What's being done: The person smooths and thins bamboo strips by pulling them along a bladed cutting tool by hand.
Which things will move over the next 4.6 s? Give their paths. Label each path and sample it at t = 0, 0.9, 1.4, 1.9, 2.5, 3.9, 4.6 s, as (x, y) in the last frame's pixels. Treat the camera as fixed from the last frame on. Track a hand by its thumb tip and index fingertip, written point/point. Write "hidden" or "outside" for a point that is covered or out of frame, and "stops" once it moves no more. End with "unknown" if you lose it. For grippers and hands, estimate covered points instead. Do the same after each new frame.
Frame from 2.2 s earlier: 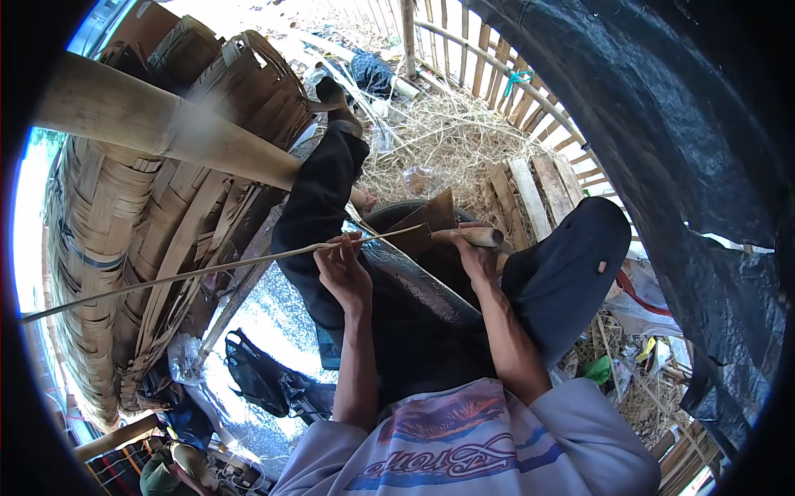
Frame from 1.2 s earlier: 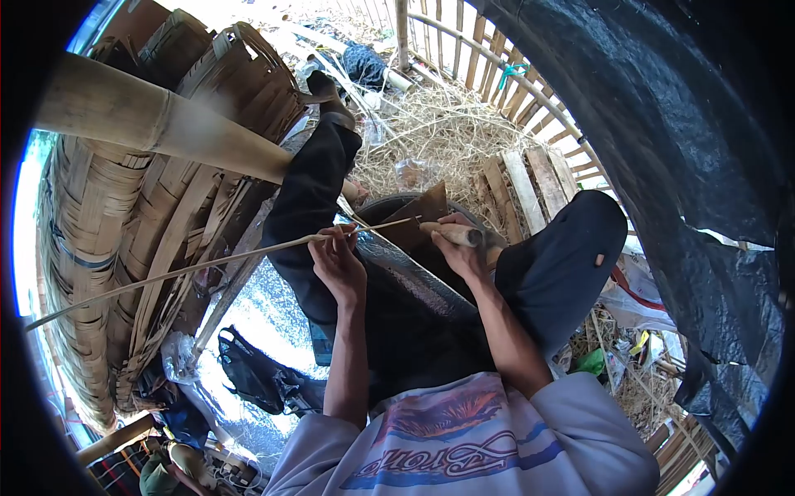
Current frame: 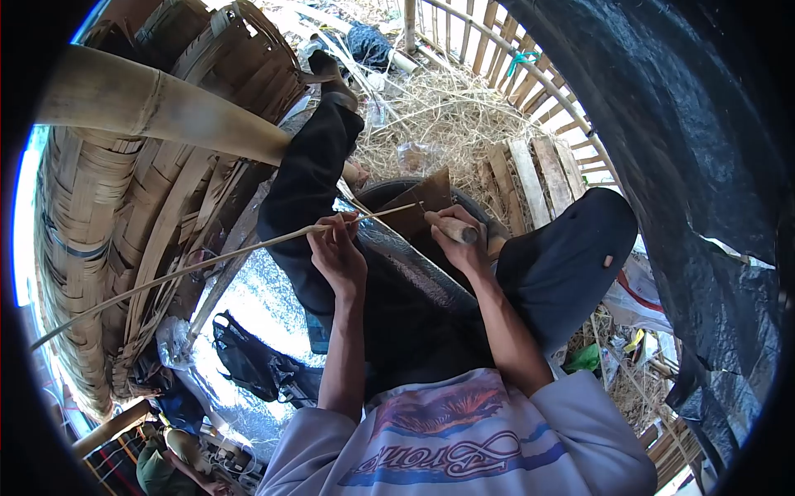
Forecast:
long thin bamboo strip: (230, 255) (625, 76) (646, 217) (642, 221) (642, 226) (620, 239) (631, 213)
wooden-handled knife: (445, 224) (427, 187) (423, 188) (421, 194) (417, 195) (413, 201) (401, 202)
left hand: (338, 222)/(337, 225) (405, 205)/(387, 174) unknown
right hand: (434, 228)/(442, 217) (402, 190)/(414, 188) (400, 190)/(409, 193) (396, 194)/(409, 194) (393, 198)/(407, 190) (390, 203)/(403, 199) (386, 206)/(393, 198)

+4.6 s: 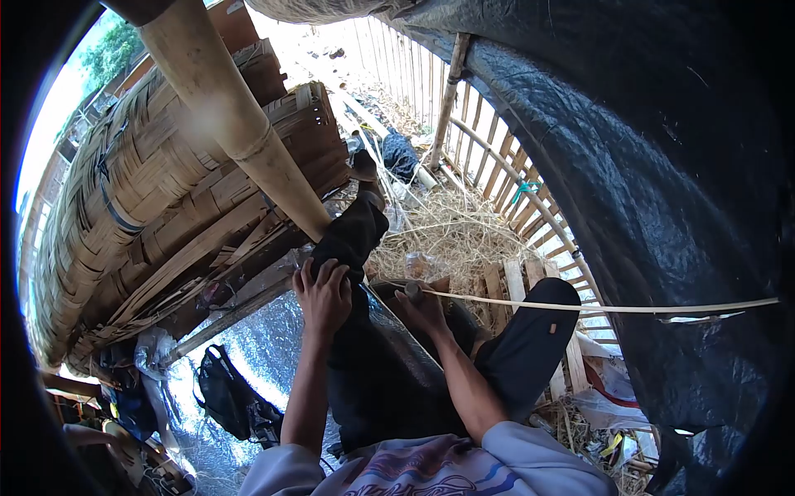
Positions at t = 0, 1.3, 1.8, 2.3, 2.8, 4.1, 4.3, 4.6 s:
long thin bamboo strip: (596, 309) (405, 170) (340, 190) (313, 244) (305, 235) (261, 299) (262, 303) (260, 307)
wooden-handled knife: (412, 293) (424, 285) (413, 298) (457, 291) (464, 303) (452, 304) (444, 310) (450, 306)
left hand: (341, 280)/(342, 264) (421, 168)/(439, 196) (351, 193)/(367, 217) (287, 225)/(312, 246) (331, 238)/(345, 264) (274, 283)/(291, 308) (276, 287)/(292, 313) (274, 290)/(289, 315)
right hand: (400, 293)/(407, 288) (413, 296)/(431, 279) (408, 311)/(427, 287) (446, 297)/(455, 288) (464, 283)/(473, 289) (442, 294)/(444, 301) (434, 302)/(437, 307) (442, 297)/(444, 302)

